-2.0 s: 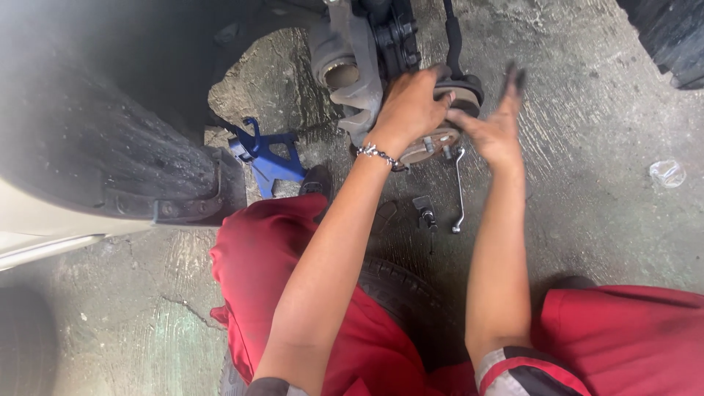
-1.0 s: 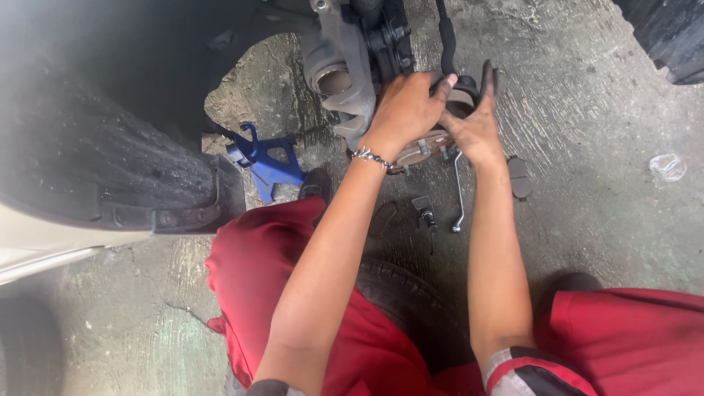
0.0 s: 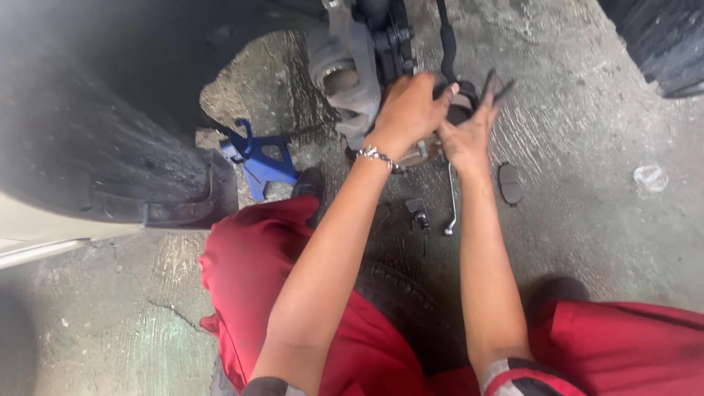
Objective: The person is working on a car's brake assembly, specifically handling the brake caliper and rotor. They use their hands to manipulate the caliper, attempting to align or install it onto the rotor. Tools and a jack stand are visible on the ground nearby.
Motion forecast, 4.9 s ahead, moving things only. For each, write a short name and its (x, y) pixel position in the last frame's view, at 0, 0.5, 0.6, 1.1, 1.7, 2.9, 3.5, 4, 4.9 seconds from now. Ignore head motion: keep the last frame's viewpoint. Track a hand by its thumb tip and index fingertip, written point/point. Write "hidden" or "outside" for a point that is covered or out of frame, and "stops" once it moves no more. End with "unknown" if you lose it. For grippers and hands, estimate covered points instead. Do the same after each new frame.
brake rotor with wheel studs: (425, 143) (434, 134) (434, 138) (425, 144) (410, 139) (420, 146) (421, 141) (410, 142) (412, 138)
small piece of sandpaper: hidden hidden hidden hidden (420, 120) (421, 138) (441, 129) (397, 128) (409, 123)
left hand: (456, 87)/(439, 84) (452, 80)/(443, 89) (454, 79)/(441, 92) (449, 80)/(440, 90) (340, 186)/(323, 191) (347, 162)/(335, 149) (344, 159)/(354, 151) (342, 162)/(360, 152) (337, 163)/(353, 151)
right hand: (432, 116)/(503, 79) (445, 116)/(519, 81) (441, 117)/(516, 81) (422, 124)/(491, 60) (432, 121)/(513, 59) (429, 142)/(485, 50) (443, 133)/(515, 55) (410, 133)/(476, 51) (409, 128)/(472, 50)

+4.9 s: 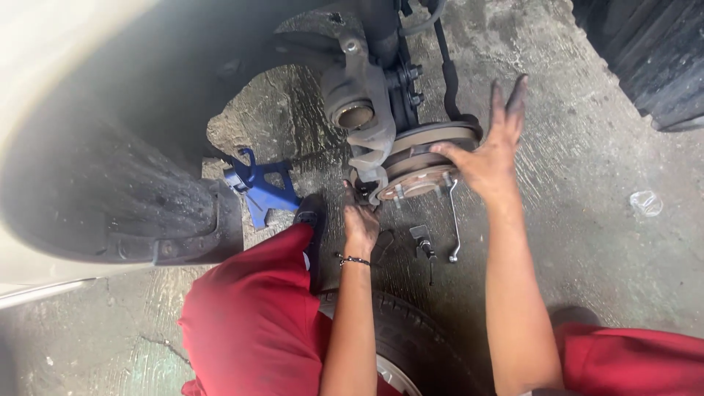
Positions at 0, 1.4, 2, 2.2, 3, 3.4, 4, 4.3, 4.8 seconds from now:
brake rotor with wheel studs: (422, 163) (417, 164) (419, 165) (415, 164) (412, 163) (402, 163) (413, 162) stops
right hand: (424, 154)/(488, 84) (412, 159)/(477, 88) (422, 158)/(489, 85) (407, 162)/(470, 89) (413, 157)/(480, 101) (391, 164)/(449, 90) (421, 149)/(494, 85) (411, 152)/(477, 82) (421, 147)/(497, 83)

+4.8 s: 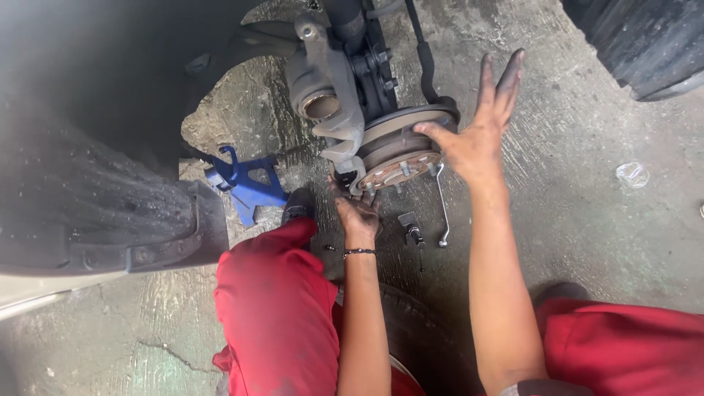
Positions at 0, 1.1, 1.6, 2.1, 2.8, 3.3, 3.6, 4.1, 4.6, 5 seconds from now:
brake rotor with wheel studs: (403, 148) (393, 153) (386, 151) (391, 150) (400, 148) (404, 144) (405, 143) (404, 142) (404, 142) (400, 139)
small piece of sandpaper: hidden hidden hidden hidden hidden (409, 138) (402, 140) (397, 139) (395, 142) (389, 139)
left hand: (330, 181)/(346, 172) (330, 186)/(345, 173) (332, 186)/(352, 170) (335, 183)/(353, 171) (335, 177)/(324, 177) (391, 144)/(327, 144) (386, 147)/(333, 143) (383, 149)/(333, 147) (387, 153)/(330, 148) (396, 159)/(338, 147)
right hand: (409, 133)/(483, 59) (379, 155)/(436, 73) (371, 160)/(424, 69) (378, 157)/(420, 66) (403, 144)/(412, 67) (420, 137)/(391, 91) (415, 141)/(389, 91) (401, 142)/(385, 89) (403, 140)/(406, 97) (394, 146)/(410, 94)

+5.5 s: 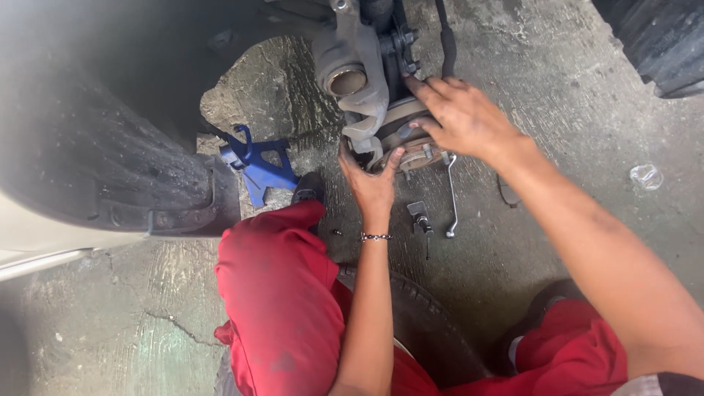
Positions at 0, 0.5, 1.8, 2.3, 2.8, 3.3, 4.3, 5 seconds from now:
brake rotor with wheel studs: (412, 136) (415, 137) (423, 133) (424, 129) (421, 132) (419, 136) (428, 135) (421, 134)
small piece of sandpaper: (406, 130) (402, 135) (420, 125) (433, 116) (418, 121) (402, 130) (492, 189) (484, 203)
right hand: (414, 132)/(415, 79) (409, 136)/(441, 61) (423, 135)/(480, 40) (434, 125)/(495, 36) (420, 131)/(479, 34) (409, 136)/(462, 38) (463, 87)/(483, 56) (470, 224)/(475, 203)

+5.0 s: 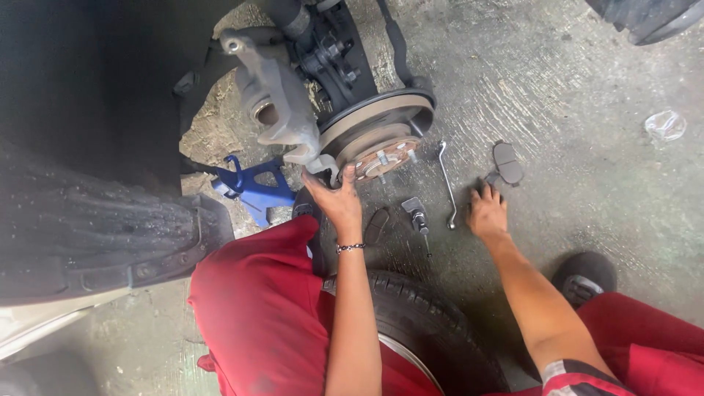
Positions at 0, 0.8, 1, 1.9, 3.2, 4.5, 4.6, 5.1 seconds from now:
brake rotor with wheel studs: (376, 136) (368, 135) (365, 134) (339, 139) (348, 143) (341, 142) stops
small piece of sandpaper: (484, 185) (453, 121) (427, 101) (327, 145) hidden hidden hidden hidden
left hand: (353, 165)/(302, 167) (337, 170)/(303, 168) (337, 169)/(300, 168) (335, 160)/(283, 153) (330, 148)/(291, 162) (325, 158)/(285, 155) (324, 157)/(281, 155) (323, 152)/(275, 154)
right hand: (469, 210)/(471, 187) (444, 135)/(447, 134) (421, 116)/(432, 109) (338, 146)/(332, 125) (339, 141)/(348, 95) (331, 142)/(353, 91) (331, 138)/(343, 92) (336, 135)/(352, 87)

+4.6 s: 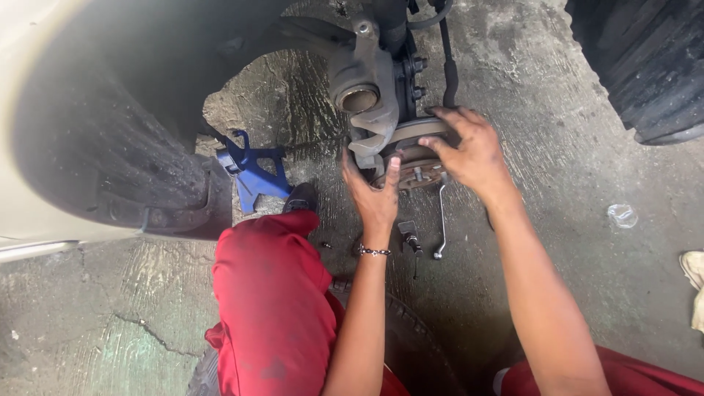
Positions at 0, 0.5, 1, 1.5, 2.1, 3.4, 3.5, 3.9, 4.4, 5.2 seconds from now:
small piece of sandpaper: hidden hidden (423, 136) hidden hidden (401, 146) (414, 139) (421, 138) (415, 141) (412, 144)
left hand: (398, 162)/(345, 147) (399, 157)/(339, 145) (401, 160)/(341, 146) (403, 160)/(341, 148) (395, 157)/(348, 152) (341, 179)/(349, 157) (342, 177)/(352, 160) (351, 171)/(353, 154) stops
right hand: (414, 148)/(434, 112) (412, 147)/(441, 111) (424, 140)/(431, 109) (415, 144)/(443, 106) (406, 154)/(438, 113) (409, 144)/(449, 109) (419, 140)/(442, 109) stops

